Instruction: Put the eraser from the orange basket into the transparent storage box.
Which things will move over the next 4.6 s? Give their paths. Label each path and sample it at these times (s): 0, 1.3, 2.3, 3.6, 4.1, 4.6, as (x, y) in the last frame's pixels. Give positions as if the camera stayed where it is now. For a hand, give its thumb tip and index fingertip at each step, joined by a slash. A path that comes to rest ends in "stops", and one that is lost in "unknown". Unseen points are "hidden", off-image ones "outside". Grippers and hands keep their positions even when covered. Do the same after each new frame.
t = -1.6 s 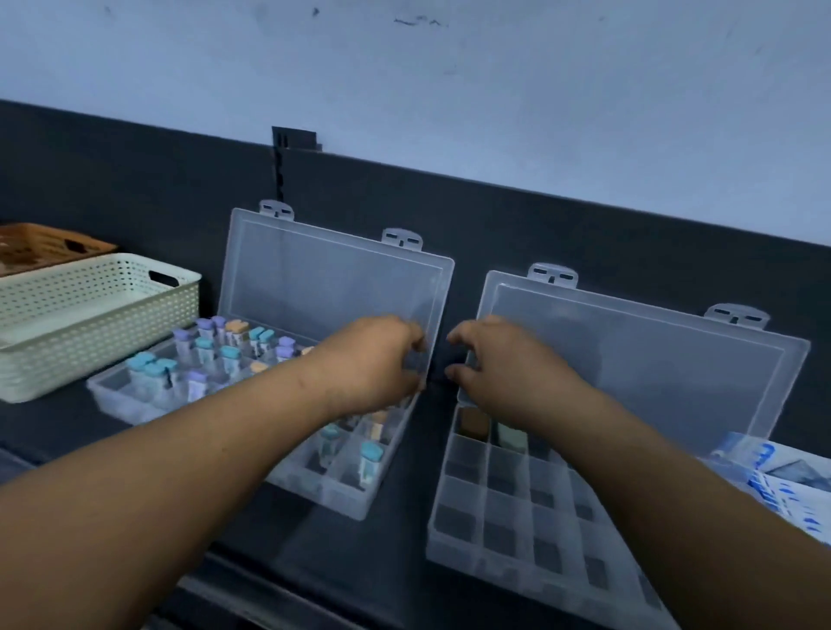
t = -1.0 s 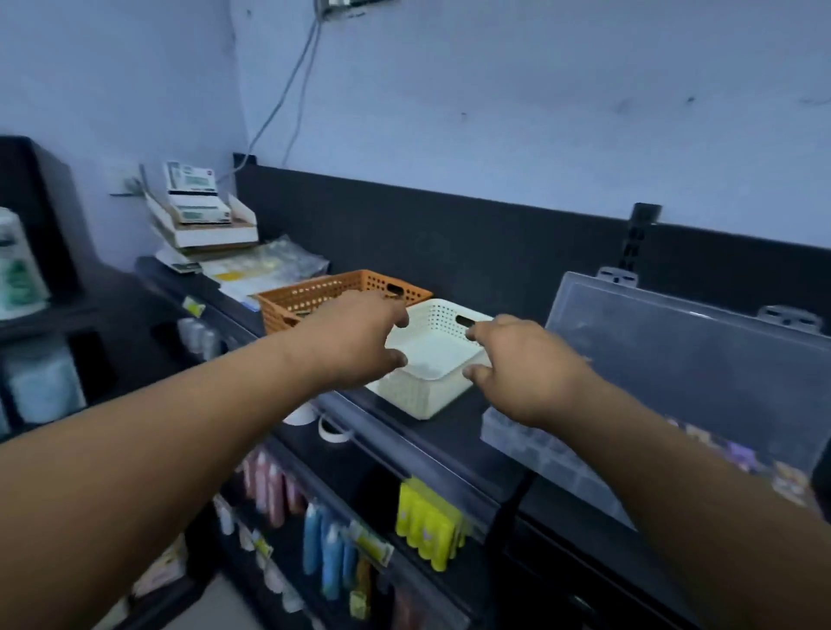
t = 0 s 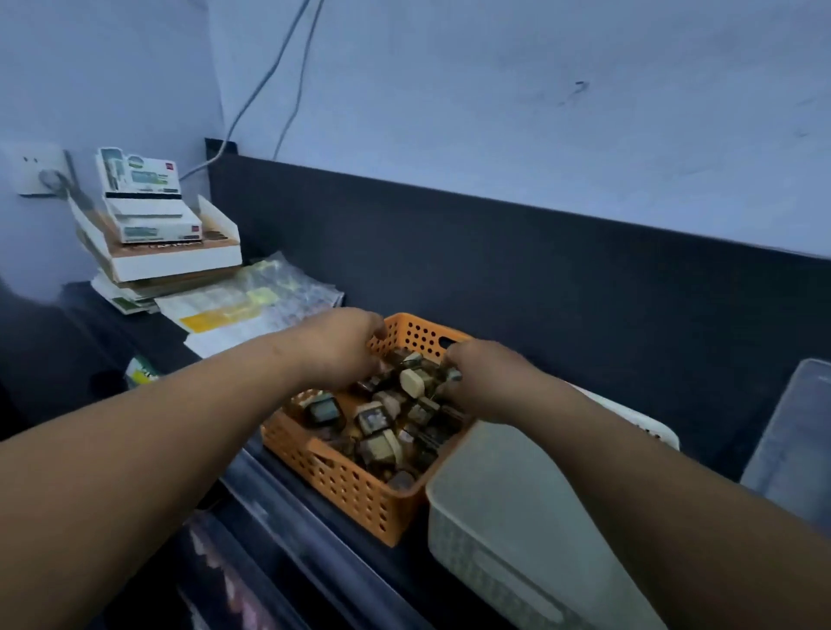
left hand: (383, 364)/(389, 336) (407, 353)/(434, 328) unknown
right hand: (439, 380)/(444, 374) (447, 371)/(445, 323) unknown

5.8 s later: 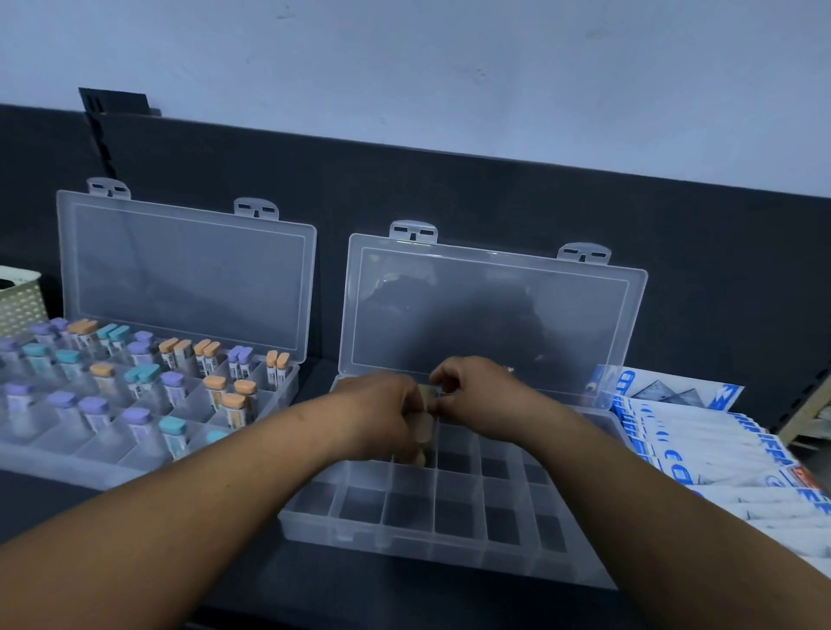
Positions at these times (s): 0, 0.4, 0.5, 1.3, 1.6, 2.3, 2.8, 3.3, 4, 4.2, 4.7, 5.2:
tan-capped eraser: (419, 427) (425, 423) (432, 404) (457, 410) hidden hidden hidden hidden hidden hidden (455, 407) (455, 407)
left hand: (425, 459)/(424, 415) (434, 457)/(430, 410) (440, 436)/(436, 391) (454, 419)/(452, 376) (376, 369)/(376, 327) outside outside outside outside outside outside outside
right hand: (422, 405)/(427, 376) (433, 403)/(435, 374) (443, 389)/(442, 364) (489, 392)/(482, 373) (402, 361)/(396, 340) outside outside outside outside outside outside outside

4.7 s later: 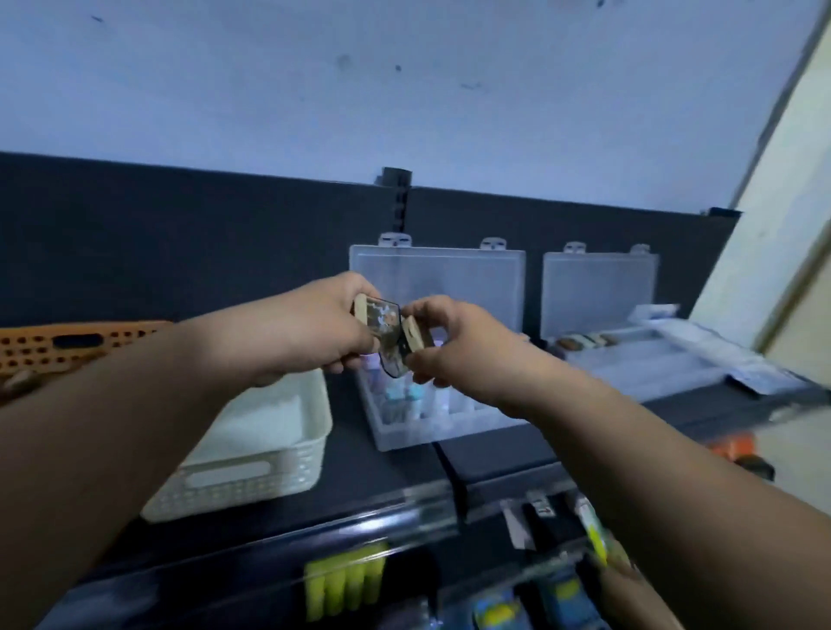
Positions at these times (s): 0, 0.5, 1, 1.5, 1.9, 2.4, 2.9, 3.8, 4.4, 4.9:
beige-capped eraser: (378, 318) (670, 358) (662, 310) (644, 313) (628, 329) (625, 337) stops
beige-capped eraser: (415, 338) (694, 386) (712, 340) (657, 317) (646, 325) (638, 334) stops
left hand: (368, 344)/(386, 314) (687, 373)/(678, 349) (676, 319)/(671, 299) (654, 320)/(645, 309) (639, 336)/(626, 322) (642, 346)/(621, 331) (635, 321)/(620, 302) (537, 351)/(510, 323) (278, 433)/(223, 391) (36, 413)/outside
right hand: (414, 362)/(394, 321) (704, 390)/(695, 352) (720, 341)/(714, 313) (662, 322)/(653, 308) (652, 333)/(636, 317) (646, 344)/(627, 327) (639, 311)/(628, 303) (552, 338)/(530, 322) (355, 370)/(322, 332) (170, 359)/(143, 331)

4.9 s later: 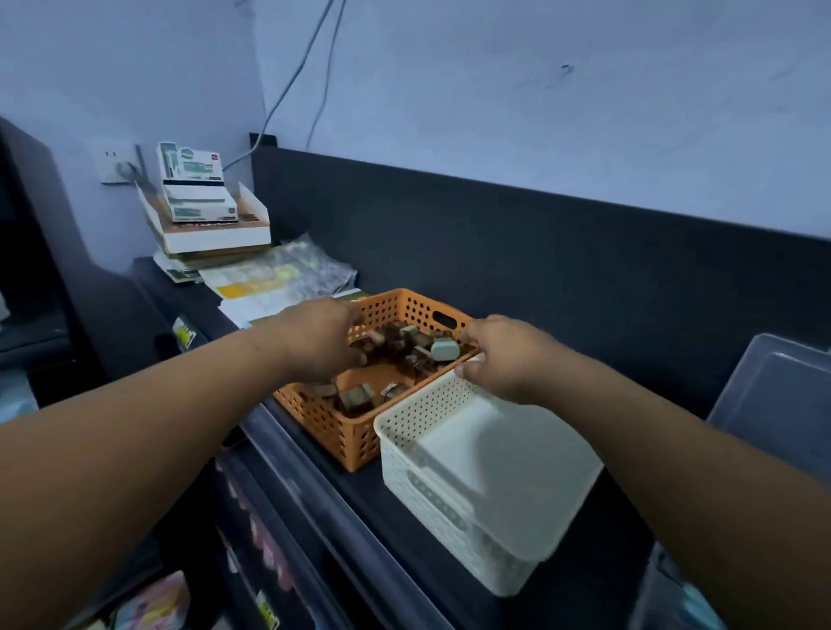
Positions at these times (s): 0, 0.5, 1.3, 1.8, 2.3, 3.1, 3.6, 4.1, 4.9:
brown-capped eraser: hidden hidden (414, 279) outside hidden hidden hidden hidden hidden
green-capped eraser: hidden hidden (464, 314) outside hidden hidden hidden hidden hidden
left hand: (365, 353)/(363, 317) (382, 348)/(392, 330) (426, 302)/(450, 289) outside unknown
right hand: (454, 362)/(457, 329) (420, 337)/(435, 329) (460, 302)/(465, 288) outside unknown

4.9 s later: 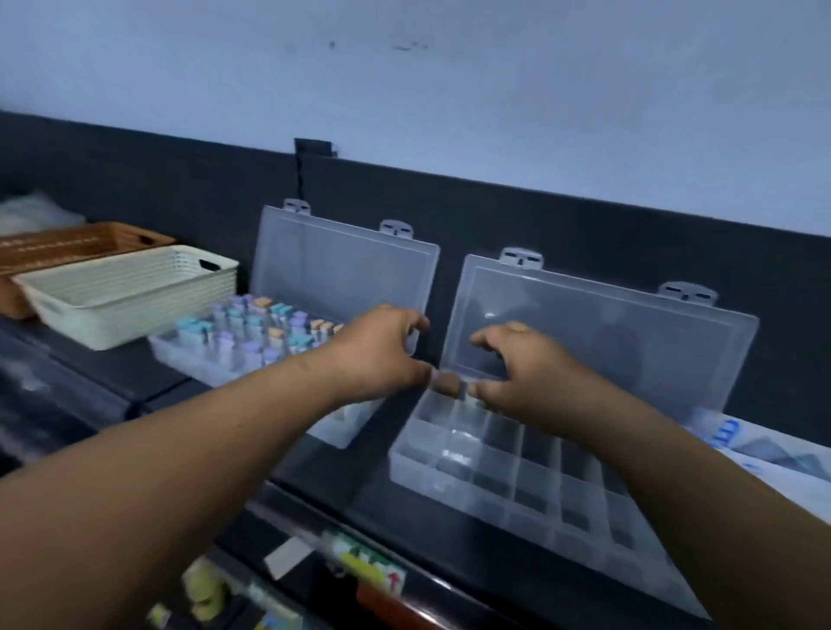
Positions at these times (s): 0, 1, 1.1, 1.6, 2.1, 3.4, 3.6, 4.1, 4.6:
green-capped eraser: hidden hidden hidden hidden hidden (19, 225) (31, 280) (228, 347) (391, 354)
beige-capped eraser: hidden hidden hidden hidden hidden (15, 245) (17, 308) (248, 440) (438, 388)
left hand: (438, 372)/(429, 323) outside outside outside/(16, 235) (18, 291)/(39, 293) (42, 257)/(70, 233) (53, 309)/(85, 290) (229, 392)/(278, 355) (393, 381)/(425, 354)
right hand: (461, 384)/(466, 335) outside outside/(8, 240) (20, 244)/(33, 235) (28, 280)/(36, 275) (52, 267)/(76, 241) (56, 325)/(93, 292) (254, 454)/(313, 404) (443, 408)/(471, 371)

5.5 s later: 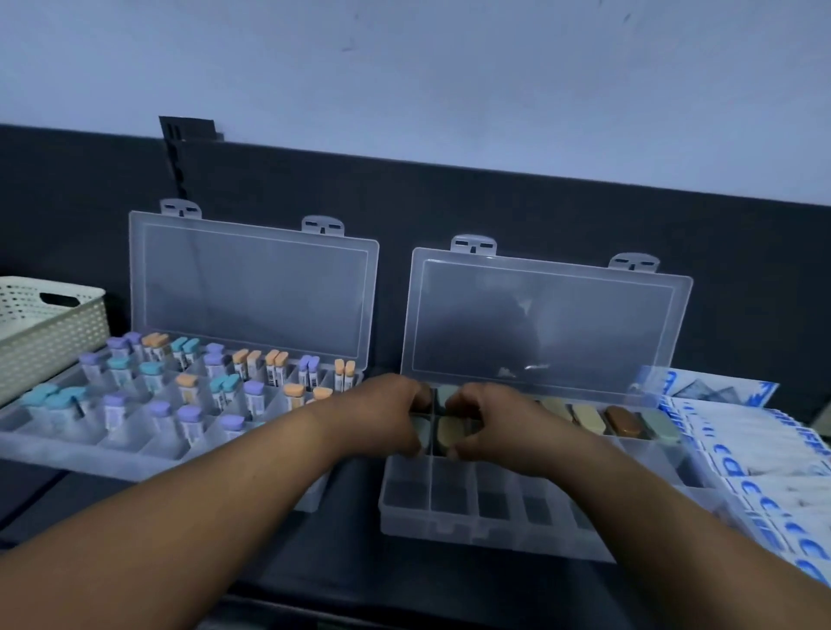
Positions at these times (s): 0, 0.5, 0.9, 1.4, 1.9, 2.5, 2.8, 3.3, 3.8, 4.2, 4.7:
beige-capped eraser: hidden hidden hidden hidden hidden hidden hidden outside outside outside (193, 443)
brown-capped eraser: hidden hidden hidden hidden hidden hidden hidden outside outside outside (213, 576)
left hand: (419, 452)/(438, 425) (348, 401)/(351, 373) outside/(4, 343) outside outside outside outside outside outside outside (199, 392)/(215, 440)
right hand: (446, 456)/(440, 410) (353, 398)/(352, 372) (52, 393)/(65, 362) outside outside outside outside outside outside outside (231, 529)/(224, 516)

